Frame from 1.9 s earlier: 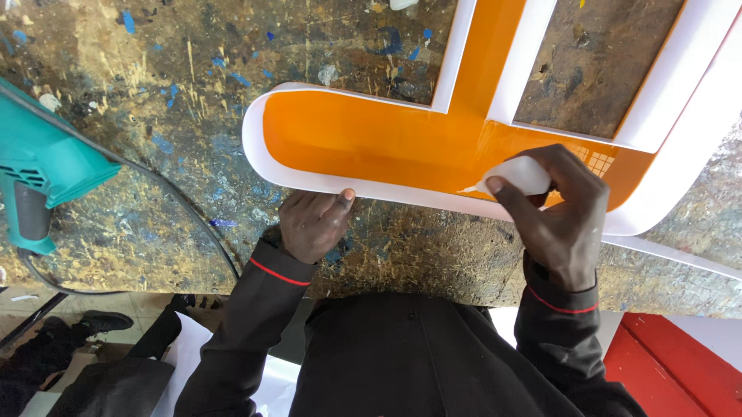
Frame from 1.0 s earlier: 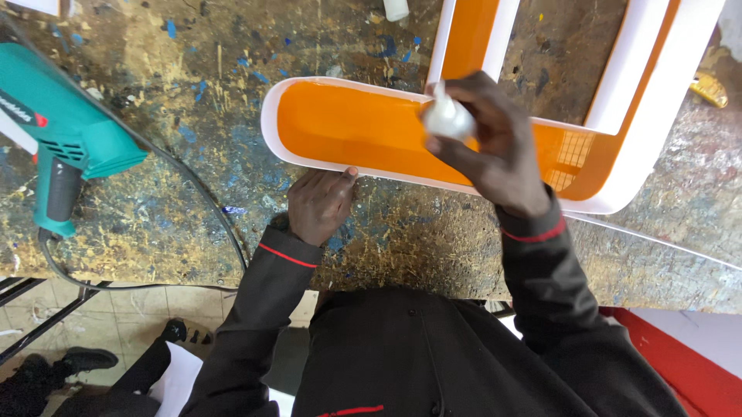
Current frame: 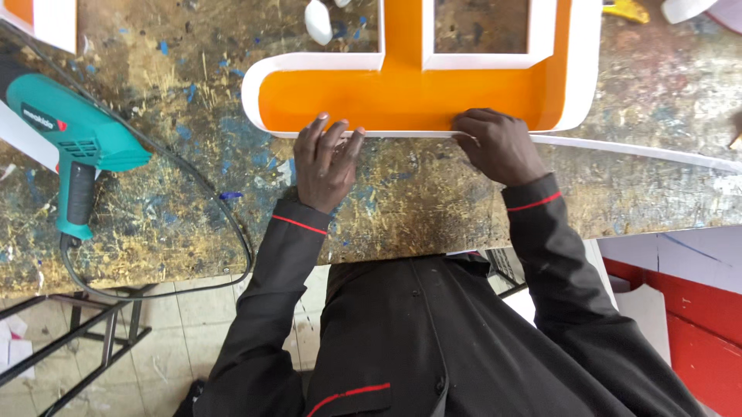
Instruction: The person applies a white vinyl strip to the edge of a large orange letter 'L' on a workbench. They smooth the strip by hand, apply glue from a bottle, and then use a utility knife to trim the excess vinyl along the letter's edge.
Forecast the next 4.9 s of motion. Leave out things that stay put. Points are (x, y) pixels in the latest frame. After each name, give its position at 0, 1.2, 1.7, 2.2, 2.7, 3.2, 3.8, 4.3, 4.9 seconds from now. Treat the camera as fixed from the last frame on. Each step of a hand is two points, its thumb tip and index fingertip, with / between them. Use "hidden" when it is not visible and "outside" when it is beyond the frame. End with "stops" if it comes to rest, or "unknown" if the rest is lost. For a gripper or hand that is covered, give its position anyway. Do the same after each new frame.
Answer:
small spray bottle with long nozzle: (342, 2) hidden hidden hidden hidden hidden hidden hidden (432, 9)
long white vinyl strip: (543, 139) (545, 141) (541, 141) (545, 141) (544, 141) (542, 142) (547, 143) (564, 147) (610, 141)
left hand: (346, 143)/(362, 129) (354, 142)/(367, 131) (354, 139)/(365, 128) (354, 141)/(366, 130) (351, 140)/(365, 129) (353, 140)/(364, 129) (356, 142)/(363, 130) (355, 142)/(362, 136) (362, 148)/(365, 135)
right hand: (456, 137)/(453, 129) (455, 135)/(457, 135) (454, 133)/(455, 133) (460, 134)/(466, 132) (465, 137)/(465, 133) (467, 138)/(463, 134) (447, 143)/(450, 117) (367, 5)/(365, 15) outside/(435, 5)

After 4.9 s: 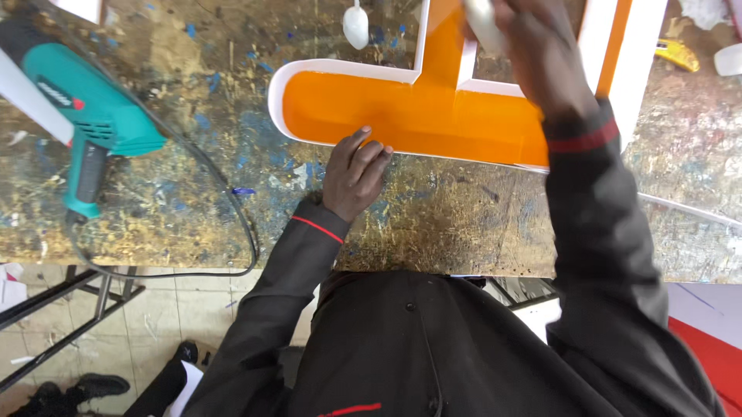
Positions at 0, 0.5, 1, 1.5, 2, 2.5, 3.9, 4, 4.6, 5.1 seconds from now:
small spray bottle with long nozzle: (483, 23) (464, 111) (496, 103) (420, 102) (456, 97) (468, 98) (526, 125) (524, 126) (525, 128) (514, 112)
long white vinyl strip: (647, 198) (551, 167) (580, 179) (543, 176) (543, 182) (544, 185) (562, 186) (560, 187) (565, 195) (563, 185)
left hand: (385, 157)/(391, 145) (383, 156)/(397, 146) (385, 156)/(399, 147) (388, 155)/(392, 149) (386, 153)/(397, 146) (382, 155)/(398, 147) (352, 141)/(360, 138) (353, 142)/(360, 139) (393, 143)/(395, 137) (394, 142)/(411, 134)
right hand: (494, 8)/(490, 26) (439, 103)/(459, 115) (463, 93)/(484, 101) (398, 95)/(425, 109) (439, 87)/(445, 103) (453, 94)/(457, 97) (477, 158)/(484, 158) (477, 159)/(483, 159) (477, 158)/(481, 141) (472, 154)/(478, 149)

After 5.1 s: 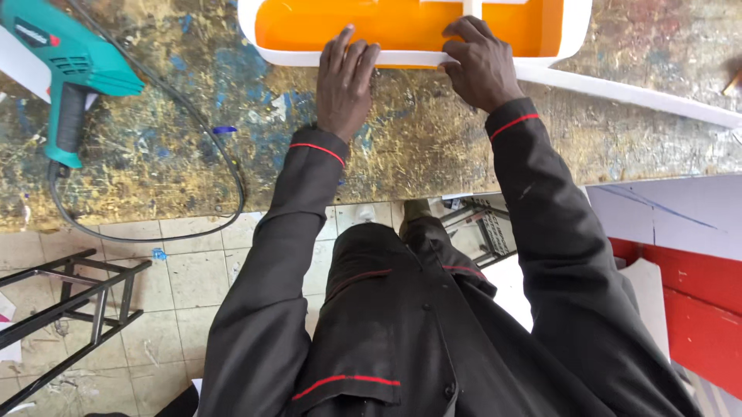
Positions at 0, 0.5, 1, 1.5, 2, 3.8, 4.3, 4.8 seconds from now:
small spray bottle with long nozzle: (472, 9) hidden hidden hidden hidden hidden hidden (462, 36)
long white vinyl strip: (531, 73) (530, 74) (527, 71) (529, 73) (529, 73) (528, 74) (532, 73) (567, 78)
left hand: (364, 67)/(378, 49) (361, 66)/(372, 52) (357, 67)/(368, 55) (355, 68)/(365, 58) (354, 67)/(365, 59) (363, 67)/(364, 65) (366, 63)/(365, 69) (369, 60)/(369, 60)

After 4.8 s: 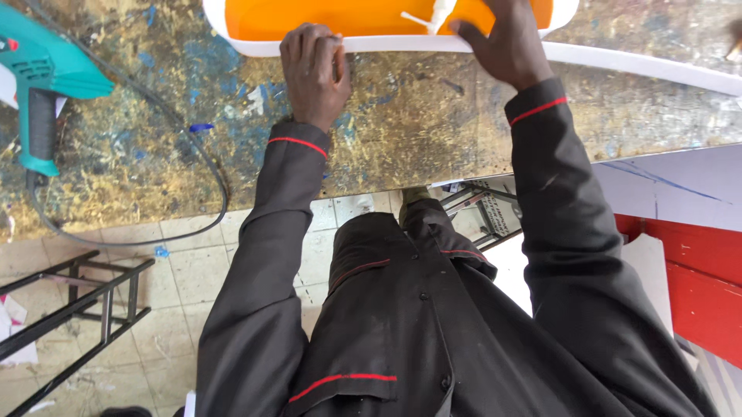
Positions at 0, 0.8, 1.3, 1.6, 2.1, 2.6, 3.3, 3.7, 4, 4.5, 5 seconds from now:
small spray bottle with long nozzle: (442, 12) (445, 12) outside outside stops
yellow utility knife: hidden hidden outside outside outside outside (563, 52) (570, 35) (564, 55) (689, 32) outside
long white vinyl strip: (554, 52) (562, 49) (496, 55) (509, 64) (517, 64) (521, 61) (522, 57) (513, 58) (555, 61) (546, 58) (546, 58)
left hand: (343, 45)/(342, 44) (339, 44)/(336, 43) (340, 46)/(337, 43) (338, 51)/(338, 46) (334, 51)/(333, 44) (343, 47)/(335, 45) (452, 54)/(461, 34) (481, 52)/(488, 43) (515, 19)/(521, 15) outside outside
right hand: (454, 21)/outside (459, 9)/(431, 1) outside outside outside outside (552, 70)/(558, 55) (554, 56)/(569, 34) (548, 72)/(557, 45) (684, 37)/(686, 18) outside

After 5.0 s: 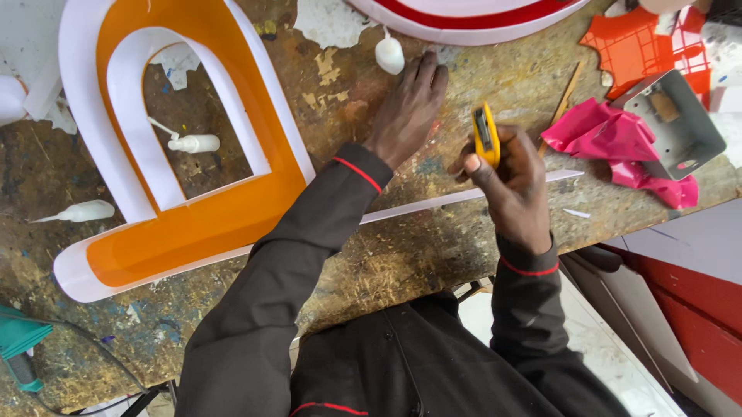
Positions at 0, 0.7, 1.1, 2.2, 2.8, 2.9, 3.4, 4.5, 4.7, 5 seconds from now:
yellow utility knife: (486, 137) (497, 152) (392, 189) (205, 353) (199, 366) (203, 362) (211, 374) (228, 376) (229, 379) (224, 380)
small knife blade: hidden hidden (304, 192) (138, 395) (143, 388) (146, 385) (166, 378) hidden hidden hidden
left hand: (421, 97)/(443, 70) (407, 99)/(433, 78) (314, 200)/(317, 171) (136, 392)/(129, 384) (142, 383)/(139, 378) (148, 381)/(140, 375) (175, 378)/(174, 373) (183, 387)/(198, 372) (187, 388)/(204, 371) (191, 388)/(208, 372)
right hand: (468, 157)/(477, 146) (481, 170)/(484, 156) (402, 194)/(393, 203) (204, 366)/(217, 358) (192, 378)/(208, 368) (197, 375)/(213, 366) (205, 384)/(216, 376) (221, 386)/(233, 377) (222, 388)/(231, 378) (221, 388)/(218, 372)

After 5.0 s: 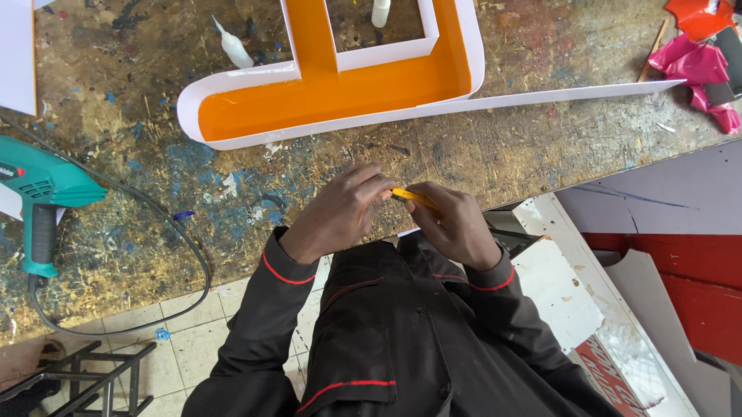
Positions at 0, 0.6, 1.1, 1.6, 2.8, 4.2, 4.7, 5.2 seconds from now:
yellow utility knife: (413, 198) (408, 206) (418, 210) (401, 203) (447, 194) (470, 90) (445, 83) (438, 76)
long white vinyl strip: (467, 105) (467, 105) (467, 105) (467, 105) (467, 105) (467, 105) (410, 144) (409, 141)
small knife blade: hidden hidden hidden (383, 196) (407, 172) (429, 78) (406, 85) (402, 80)
left hand: (386, 194)/(397, 188) (374, 205)/(392, 198) (383, 205)/(397, 208) (390, 204)/(395, 202) (409, 166)/(412, 177) (391, 132)/(391, 124) (386, 119)/(403, 120) (381, 118)/(398, 115)
right hand: (410, 205)/(403, 193) (403, 214)/(400, 206) (407, 214)/(409, 214) (407, 208)/(396, 211) (427, 195)/(426, 162) (446, 93)/(450, 74) (421, 86)/(430, 74) (414, 81)/(419, 71)

